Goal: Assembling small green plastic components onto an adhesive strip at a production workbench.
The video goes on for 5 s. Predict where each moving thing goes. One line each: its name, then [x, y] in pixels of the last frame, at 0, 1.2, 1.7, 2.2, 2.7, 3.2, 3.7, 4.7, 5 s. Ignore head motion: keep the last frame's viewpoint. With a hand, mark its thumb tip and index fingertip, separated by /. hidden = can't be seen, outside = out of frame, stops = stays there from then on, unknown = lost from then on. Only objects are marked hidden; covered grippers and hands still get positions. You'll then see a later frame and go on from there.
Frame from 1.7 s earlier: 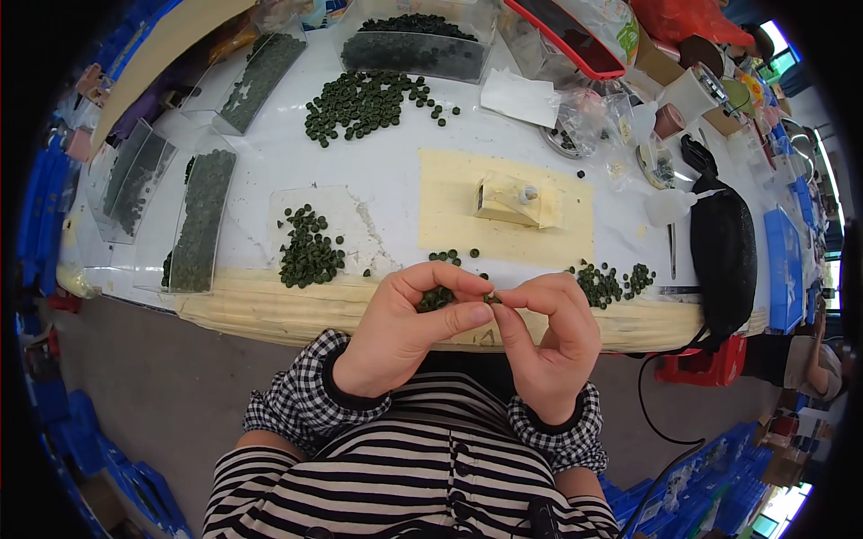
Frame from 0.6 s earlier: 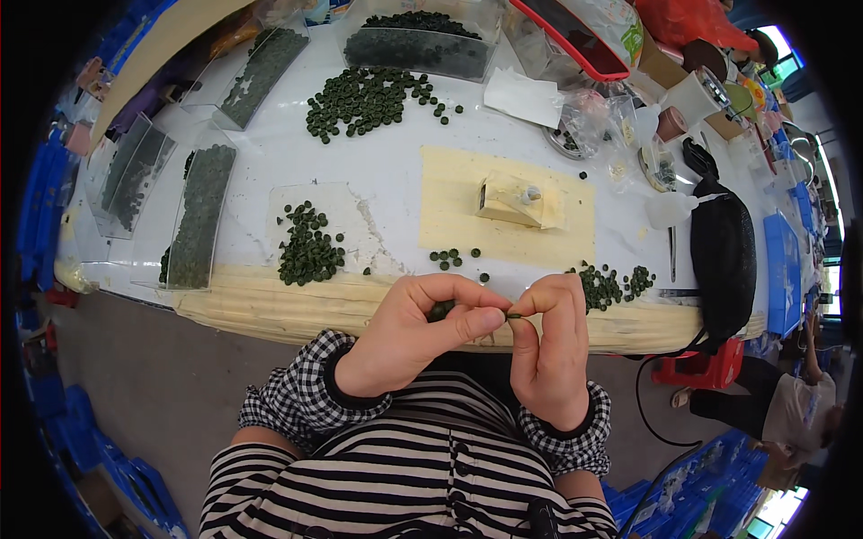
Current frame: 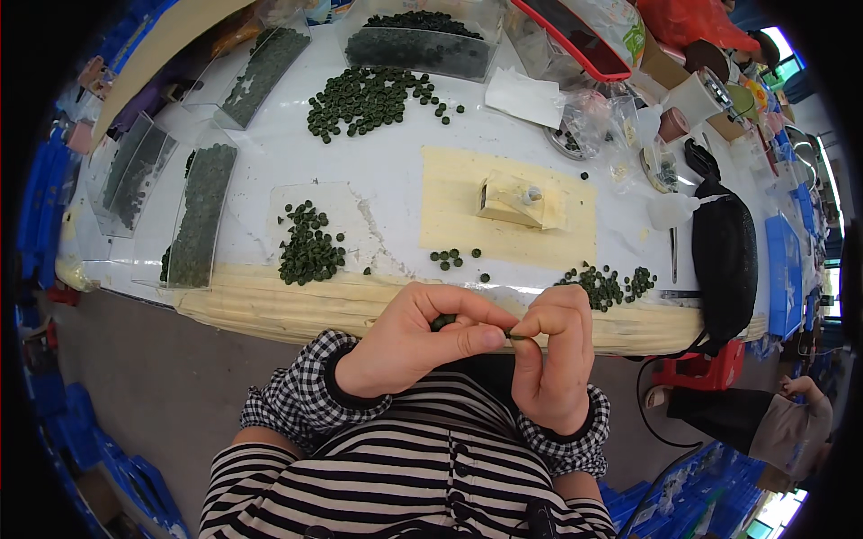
small green round component: [512, 336] [494, 303] [486, 304] [497, 300] [481, 294] [486, 297] [490, 295] [484, 300] [483, 299]
handful of green plastic discs: [442, 322] hidden [413, 296] [418, 292] [423, 288] [414, 297] [406, 305] hidden hidden
left hand: [496, 334]/[507, 327] [474, 310]/[486, 290] [475, 312]/[479, 299] [470, 311]/[487, 288] [461, 293]/[482, 288] [469, 308]/[478, 287] stops
right hand: [509, 328]/[517, 321] [496, 328]/[498, 300] [489, 330]/[490, 304] [500, 330]/[499, 298] [497, 324]/[500, 296] [488, 326]/[489, 297] [493, 325]/[493, 295] [489, 328]/[489, 298] [488, 328]/[488, 299]

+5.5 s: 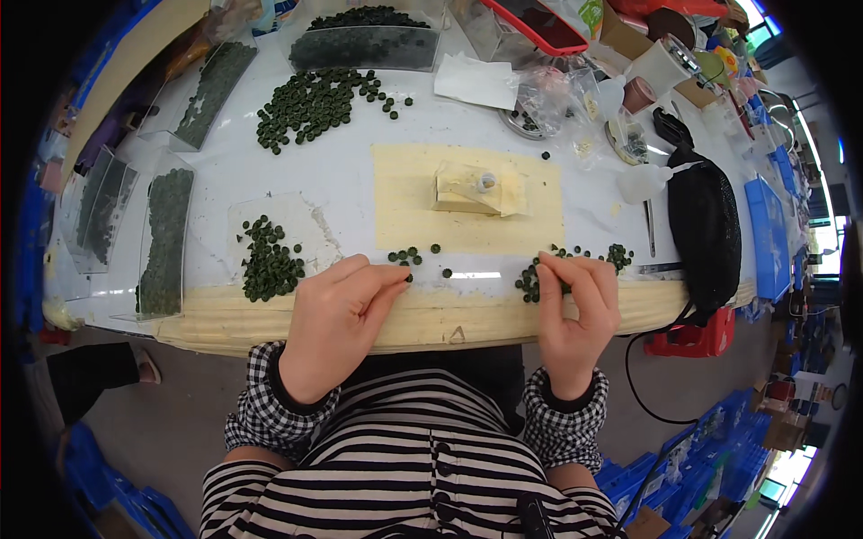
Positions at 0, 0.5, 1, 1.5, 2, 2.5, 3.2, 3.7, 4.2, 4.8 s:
small green plastic disc: hidden hidden hidden [414, 271] [421, 290] [440, 295] [449, 312] [441, 301] [437, 301] [441, 307]
small green plastic cap: hidden [494, 261] [494, 261] [484, 279] [473, 298] [449, 293] [453, 310] [445, 300] hidden hidden
handful of green plastic discs: hidden [342, 287] [374, 306] [379, 304] [384, 302] [389, 299] [398, 310] [377, 307] [362, 306] hidden
left hand: [398, 287]/[403, 271] [347, 241]/[368, 223] [380, 254]/[413, 258] [395, 274]/[418, 256] [401, 290]/[424, 278] [427, 313]/[428, 285] [433, 316]/[448, 303] [427, 317]/[436, 297] stops
right hand: [536, 274]/[542, 260] [525, 272]/[530, 264] [506, 267]/[510, 260] [497, 270]/[504, 263] [472, 305]/[482, 295] [457, 301]/[466, 289] [458, 306]/[466, 298] [451, 311]/[459, 298] [442, 328]/[442, 305] [448, 331]/[443, 307]

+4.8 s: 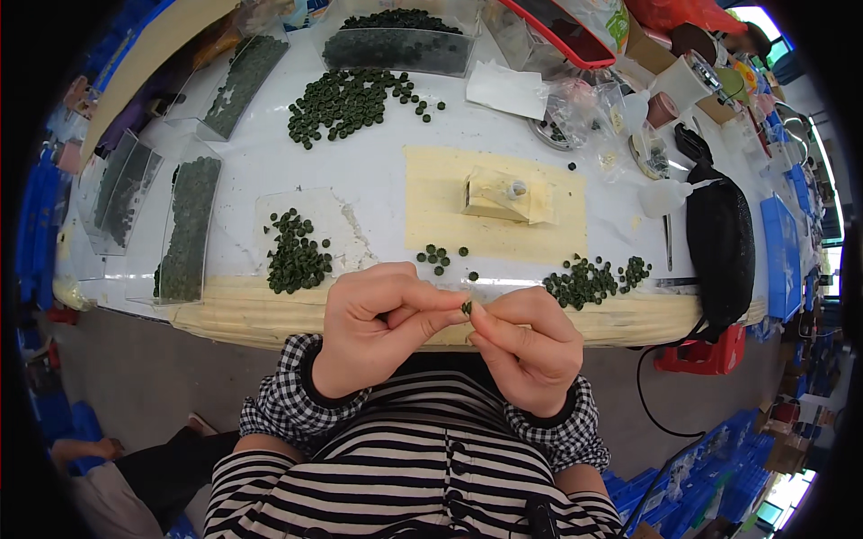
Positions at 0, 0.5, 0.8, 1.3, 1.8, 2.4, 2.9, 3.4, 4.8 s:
left hand: [452, 316]/[458, 297] [455, 313]/[464, 291] [455, 311]/[463, 289] [456, 308]/[464, 284] [457, 335]/[475, 293] [460, 316]/[468, 290] [458, 315]/[464, 292] [459, 315]/[470, 287] [459, 309]/[466, 285]
right hand: [471, 332]/[470, 308] [474, 331]/[476, 303] [473, 330]/[475, 304] [476, 325]/[480, 295] [476, 325]/[477, 297] [477, 325]/[482, 297] stops

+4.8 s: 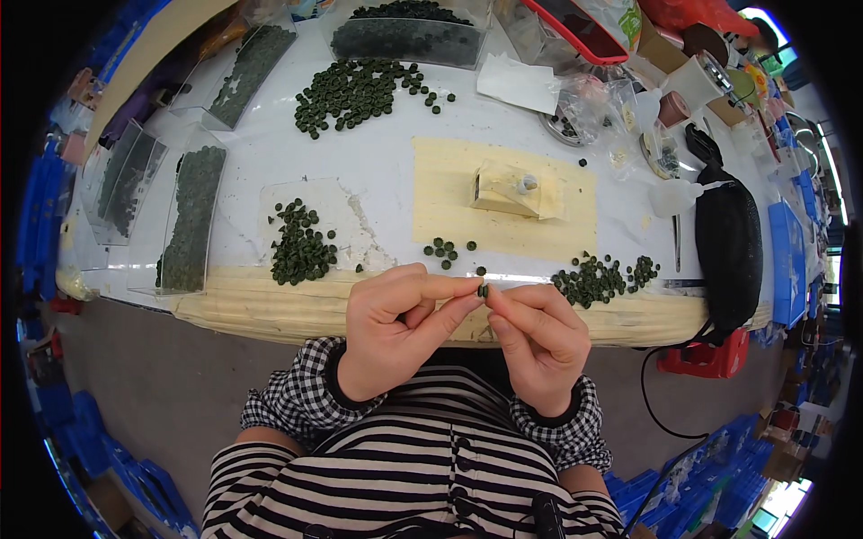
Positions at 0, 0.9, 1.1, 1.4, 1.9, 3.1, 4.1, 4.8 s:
small green plastic disc: [483, 291] [477, 297] [479, 298] [478, 299] [428, 271] hidden [434, 265] hidden
left hand: [466, 304]/[474, 280] [463, 305]/[471, 287] [462, 307]/[470, 290] [461, 307]/[469, 289] [416, 278]/[420, 266] [420, 250]/[463, 271] [465, 316]/[497, 324] [424, 279]/[448, 261]
right hand: [491, 317]/[491, 288] [480, 327]/[482, 301] [480, 327]/[483, 299] [478, 328]/[481, 300] [560, 282]/[581, 248] [525, 293]/[533, 283] [478, 338]/[490, 329] [545, 286]/[552, 279]

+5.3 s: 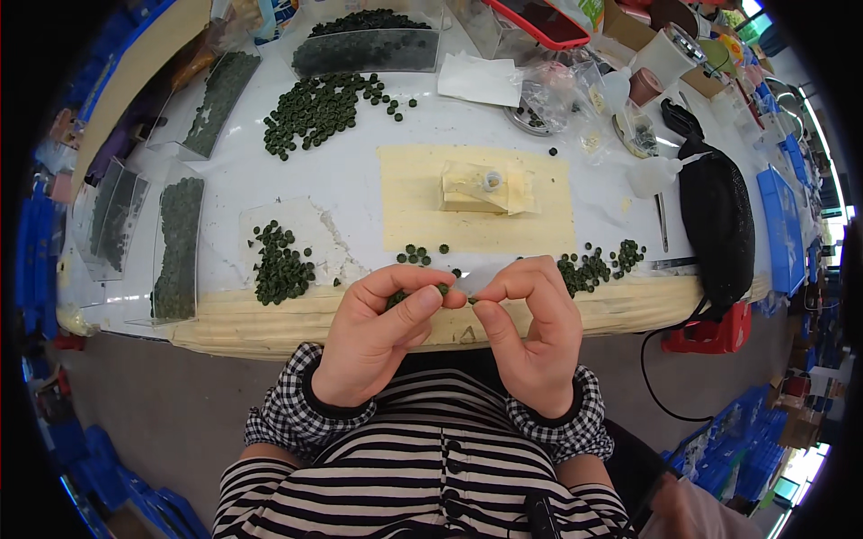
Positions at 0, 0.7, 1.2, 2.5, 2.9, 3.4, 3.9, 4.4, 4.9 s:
small green plastic disc: [442, 288] [457, 294] [462, 292] [454, 287] [455, 294] [456, 294] [458, 297] [459, 298] [429, 286]
handful of green plastic discs: [396, 299] [397, 306] [396, 310] [389, 300] [387, 308] [389, 301] [389, 305] [389, 305] [378, 302]
left hand: [427, 295]/[446, 277] [450, 309]/[452, 285] [453, 308]/[456, 285] [441, 301]/[443, 279] [441, 305]/[447, 290] [443, 306]/[447, 286] [445, 308]/[450, 292] [445, 307]/[451, 292] [420, 293]/[428, 273]
right hand: [476, 304]/[488, 298] [469, 298]/[476, 292] [477, 296]/[486, 290] [469, 322]/[461, 285] [467, 329]/[459, 296] [468, 326]/[463, 293] [466, 325]/[459, 297] [467, 325]/[461, 297] [526, 287]/[528, 261]

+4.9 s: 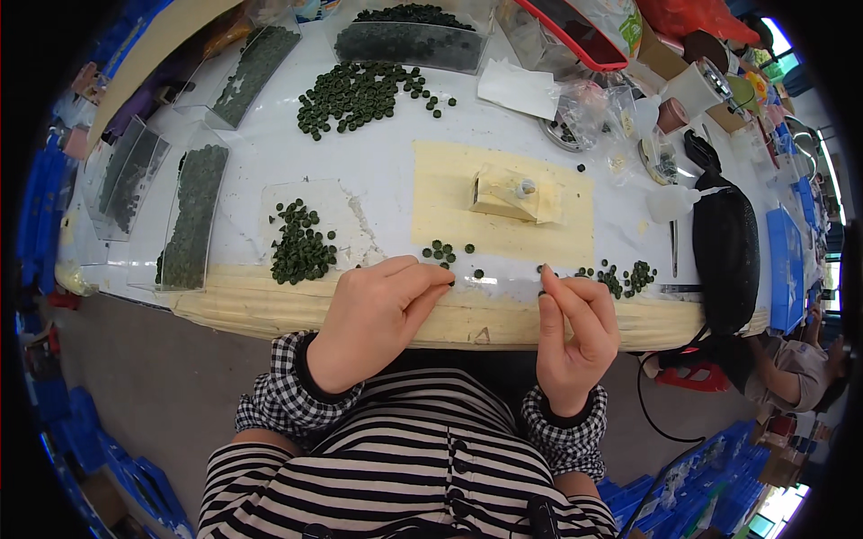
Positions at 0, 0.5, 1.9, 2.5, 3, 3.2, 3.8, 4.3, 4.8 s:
small green plastic disc: hidden hidden [468, 300] hidden hidden hidden [478, 308] [463, 322] [464, 315]
handful of green plastic discs: [400, 292] [389, 287] [417, 299] [420, 299] [417, 295] [421, 296] hidden hidden hidden
left hand: [440, 289]/[451, 270] [398, 241]/[431, 229] [458, 307]/[468, 292] [460, 291]/[475, 295] [456, 286]/[469, 292] [466, 289]/[477, 291] [466, 315]/[478, 284] [458, 317]/[468, 307] [459, 319]/[468, 310]
right hand: [544, 294]/[550, 269] [543, 279]/[549, 272] [489, 317]/[500, 300] [481, 308]/[493, 292] [482, 306]/[484, 291] [485, 306]/[490, 294] [484, 322]/[487, 303] [511, 310]/[522, 290] [510, 311]/[519, 291]

